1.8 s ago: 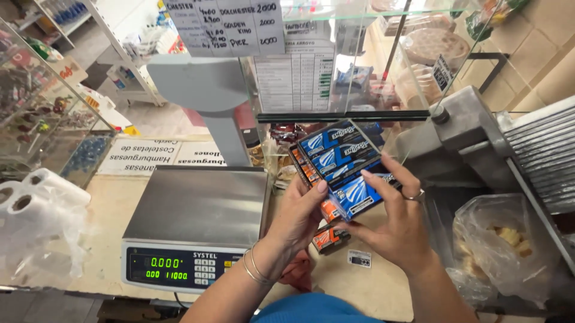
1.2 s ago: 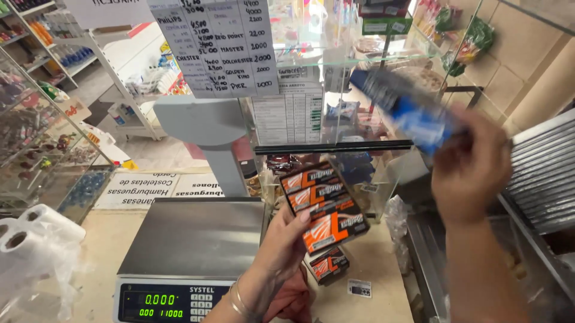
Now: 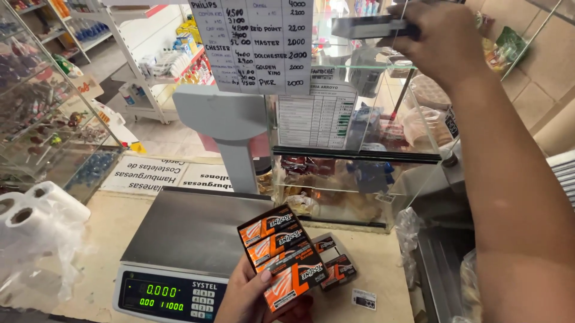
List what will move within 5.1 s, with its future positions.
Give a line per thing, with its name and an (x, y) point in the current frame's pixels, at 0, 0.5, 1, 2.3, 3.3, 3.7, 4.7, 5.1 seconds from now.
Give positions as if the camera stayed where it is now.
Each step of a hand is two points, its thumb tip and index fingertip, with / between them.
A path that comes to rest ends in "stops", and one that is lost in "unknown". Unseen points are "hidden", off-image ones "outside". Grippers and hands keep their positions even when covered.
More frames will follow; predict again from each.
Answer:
blue Topline gum box: (373, 27) (322, 23) hidden hidden hidden hidden hidden hidden
full orange Topline gum box: (281, 257) (270, 258) (259, 262) (275, 279) (309, 274) (310, 272) (292, 275) (284, 275)
empty orange gum display box: (332, 262) (332, 262) (332, 262) (364, 261) (348, 269) (356, 268) (373, 267) (370, 268)
left hand: (271, 272)/(274, 246) (259, 272)/(257, 249) (251, 280)/(250, 258) (269, 290)/(268, 268) (294, 273)/(301, 261) (288, 266)/(301, 258) (278, 272)/(284, 262) (265, 273)/(275, 261)
right hand: (388, 41)/(391, 9) (321, 33)/(308, 24) (481, 105)/(457, 119) (373, 267)/(374, 256) (326, 247)/(317, 244) (319, 265)/(306, 265) (373, 286)/(374, 285) (368, 273)/(368, 264)

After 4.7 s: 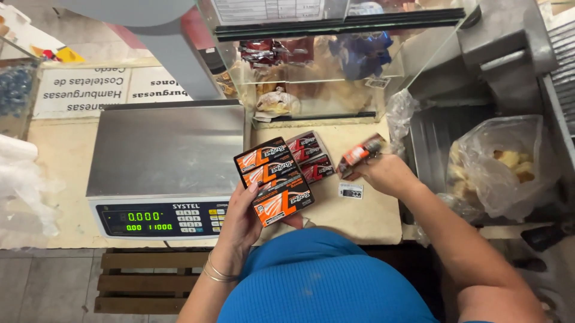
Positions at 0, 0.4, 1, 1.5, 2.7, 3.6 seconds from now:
full orange Topline gum box: (273, 181) (265, 183) (253, 190) (262, 174) (420, 60) outside
red Topline gum box: (311, 157) (311, 157) (304, 154) (324, 163) outside hidden
left hand: (256, 182)/(263, 168) (243, 185)/(253, 169) (229, 205)/(241, 181) (254, 181)/(256, 164) (428, 26)/(435, 13) (405, 139)/(423, 85)
right hand: (361, 173)/(362, 172) (356, 162)/(357, 152) (297, 182)/(318, 141) (333, 183)/(351, 139) (486, 90)/(518, 8) outside

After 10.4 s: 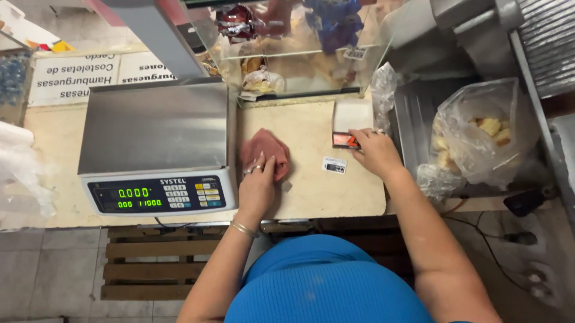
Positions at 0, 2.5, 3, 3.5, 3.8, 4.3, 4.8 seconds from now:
empty orange gum display box: (352, 125) (102, 288) (92, 303) (83, 308) (77, 286) outside outside
small black and white card: (334, 165) (334, 165) (254, 188) (178, 209) (135, 221) (30, 292) outside
reddish cloth: (266, 153) (263, 170) stops
left hand: (267, 179)/(272, 158) (74, 318)/(78, 304) outside/(62, 318) outside/(30, 322) (29, 302)/(43, 281) outside outside

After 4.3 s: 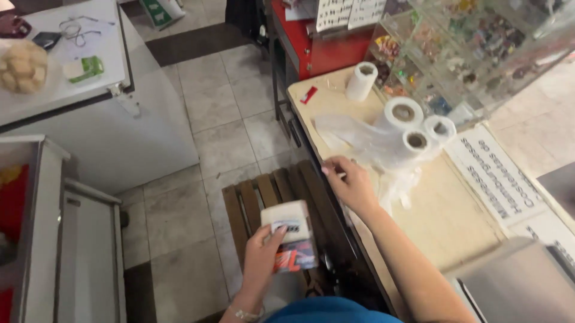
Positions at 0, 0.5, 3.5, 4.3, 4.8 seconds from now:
empty orange gum display box: (289, 236) (249, 126) hidden outside outside
small black and white card: (287, 228) (244, 114) hidden outside outside
left hand: (284, 226)/(289, 227) (250, 126)/(258, 129) unknown
right hand: (325, 171)/(324, 165) (288, 101)/(296, 100) unknown

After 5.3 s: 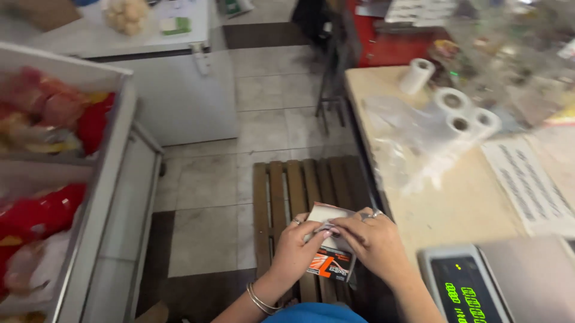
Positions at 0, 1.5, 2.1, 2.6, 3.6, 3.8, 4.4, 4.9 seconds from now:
empty orange gum display box: (331, 242) (217, 17) (185, 15) (175, 20) (175, 20) (175, 20) (176, 22) (172, 28)
small black and white card: (329, 228) (274, 27) (267, 9) outside outside outside outside outside
left hand: (327, 232)/(329, 226) (211, 18)/(205, 14) (186, 12)/(178, 15) outside outside outside (196, 25)/(183, 16) (186, 32)/(180, 26)
right hand: (336, 228)/(333, 221) (279, 22)/(279, 20) (269, 5)/(268, 4) outside outside outside outside outside

